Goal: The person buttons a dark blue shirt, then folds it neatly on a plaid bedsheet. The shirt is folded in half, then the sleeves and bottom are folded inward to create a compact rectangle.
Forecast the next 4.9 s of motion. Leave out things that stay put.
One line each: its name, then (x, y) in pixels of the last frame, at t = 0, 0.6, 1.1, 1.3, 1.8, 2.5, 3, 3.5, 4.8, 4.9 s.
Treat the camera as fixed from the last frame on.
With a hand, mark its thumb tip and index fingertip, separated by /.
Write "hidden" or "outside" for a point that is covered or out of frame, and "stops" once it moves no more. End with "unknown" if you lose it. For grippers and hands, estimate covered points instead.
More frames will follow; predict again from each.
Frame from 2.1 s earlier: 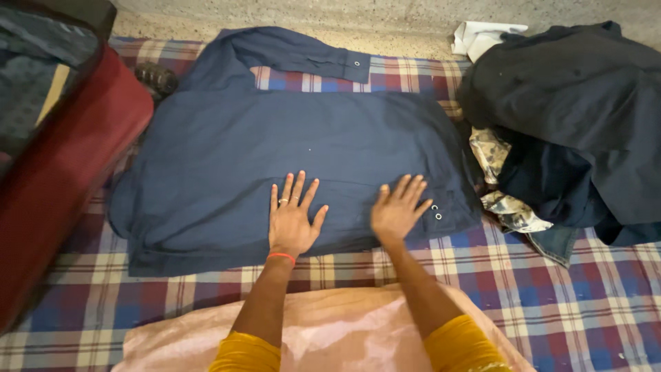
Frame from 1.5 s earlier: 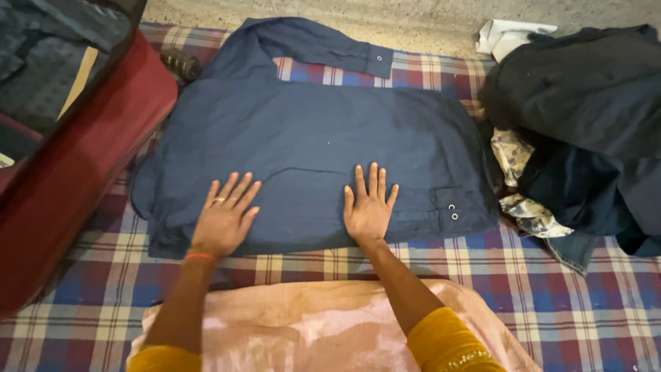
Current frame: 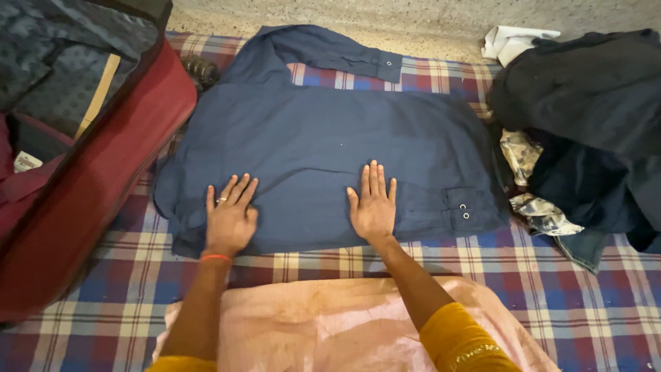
dark blue long-sleeved shirt: (328, 157) (331, 157) (330, 160) (326, 158) (325, 159) (323, 161) (332, 161) (333, 187) (331, 196) (325, 197)
left hand: (254, 206)/(256, 178) (338, 204)/(329, 175) (336, 204)/(328, 176) (336, 200)/(326, 173) (289, 259)/(300, 219) (280, 244)/(292, 203) (273, 237)/(284, 205) (279, 270)/(285, 238) (401, 195)/(393, 167) (402, 181)/(393, 155)
right hand: (351, 188)/(370, 166) (357, 193)/(372, 166) (443, 192)/(456, 168) (437, 196)/(452, 168) (433, 234)/(411, 205) (392, 234)/(381, 200) (393, 237)/(371, 205) (406, 256)/(382, 234) (418, 202)/(421, 173) (422, 189)/(425, 160)

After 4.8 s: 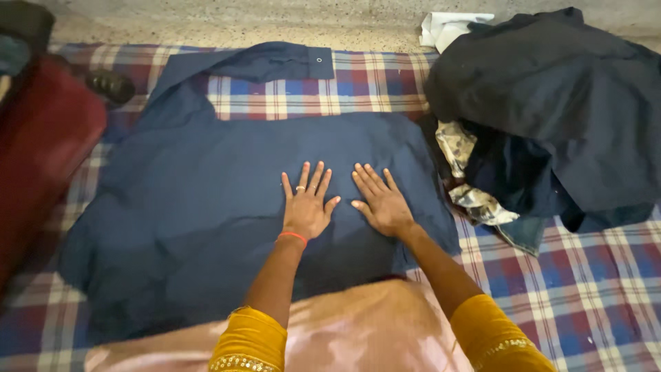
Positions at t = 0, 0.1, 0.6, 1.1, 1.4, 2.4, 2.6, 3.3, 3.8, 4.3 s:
dark blue long-sleeved shirt: (263, 207) (257, 208) (252, 215) (259, 216) (250, 236) (254, 235) stops
left hand: (337, 197)/(328, 169) (338, 183)/(328, 155) (316, 139)/(316, 117) (244, 148)/(240, 137) (236, 196)/(236, 188) (332, 211)/(330, 205) (336, 211)/(333, 192) (337, 213)/(334, 186) stops
right hand: (355, 203)/(355, 172) (358, 188)/(359, 158) (371, 138)/(371, 117) (385, 137)/(383, 124) (408, 169)/(402, 160) (398, 182)/(405, 179) (418, 159)/(429, 161) (416, 143)/(421, 143) (377, 174)/(384, 148) (352, 180)/(364, 154)

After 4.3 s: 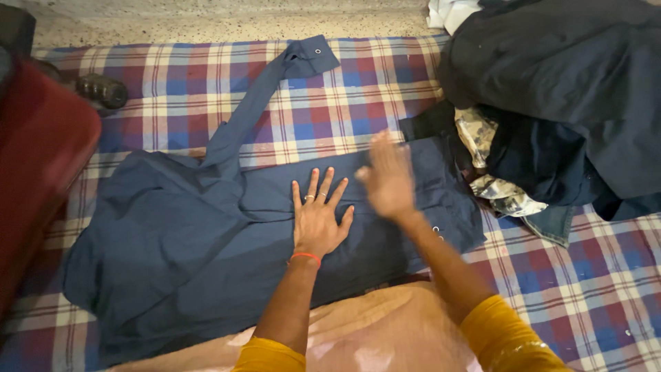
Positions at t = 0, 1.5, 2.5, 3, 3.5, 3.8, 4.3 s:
dark blue long-sleeved shirt: (264, 236) (276, 235) (274, 239) (257, 237) (274, 232) (280, 234) (284, 231)
left hand: (352, 210)/(346, 179) (310, 198)/(298, 169) (172, 211)/(145, 188) (163, 206)/(115, 186) (107, 214)/(116, 205) (176, 214)/(180, 202) (156, 207)/(117, 195)
right hand: (364, 172)/(376, 143) (313, 195)/(318, 166) (272, 136)/(242, 96) (234, 111)/(219, 95) (204, 281)/(209, 261) (230, 222)/(229, 213) (243, 211)/(259, 177)

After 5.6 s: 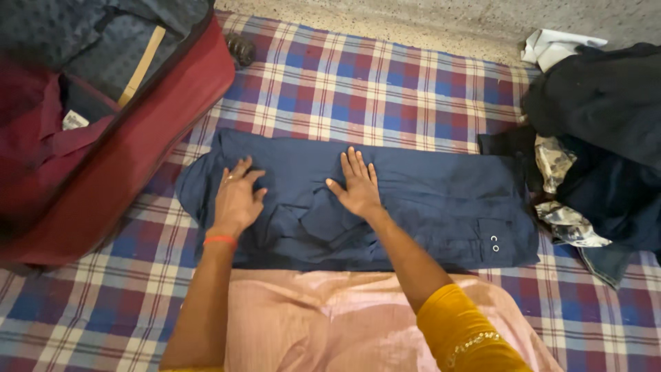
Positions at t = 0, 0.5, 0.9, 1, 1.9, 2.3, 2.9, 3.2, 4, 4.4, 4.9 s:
dark blue long-sleeved shirt: (356, 205) (353, 207) (349, 207) (349, 207) (350, 219) (346, 218) (349, 216) (350, 218) (352, 227) (354, 234) (354, 236)
left hand: (262, 191)/(261, 170) (252, 224)/(260, 203) (254, 251)/(257, 216) (255, 250)/(258, 216) (267, 237)/(256, 216) (253, 222)/(237, 210) (257, 223)/(239, 215) (240, 209)/(248, 215) (282, 242)/(258, 215) (285, 236)/(259, 208) (241, 231)/(249, 218)
right hand: (329, 180)/(344, 153) (334, 269)/(325, 244) (356, 244)/(350, 235) (361, 243)/(349, 231) (369, 238)/(375, 232) (369, 252)/(371, 245) (369, 301)/(362, 287) (370, 286)/(374, 270) (349, 250)/(376, 260) (325, 283)/(372, 292) (350, 320)/(375, 293)

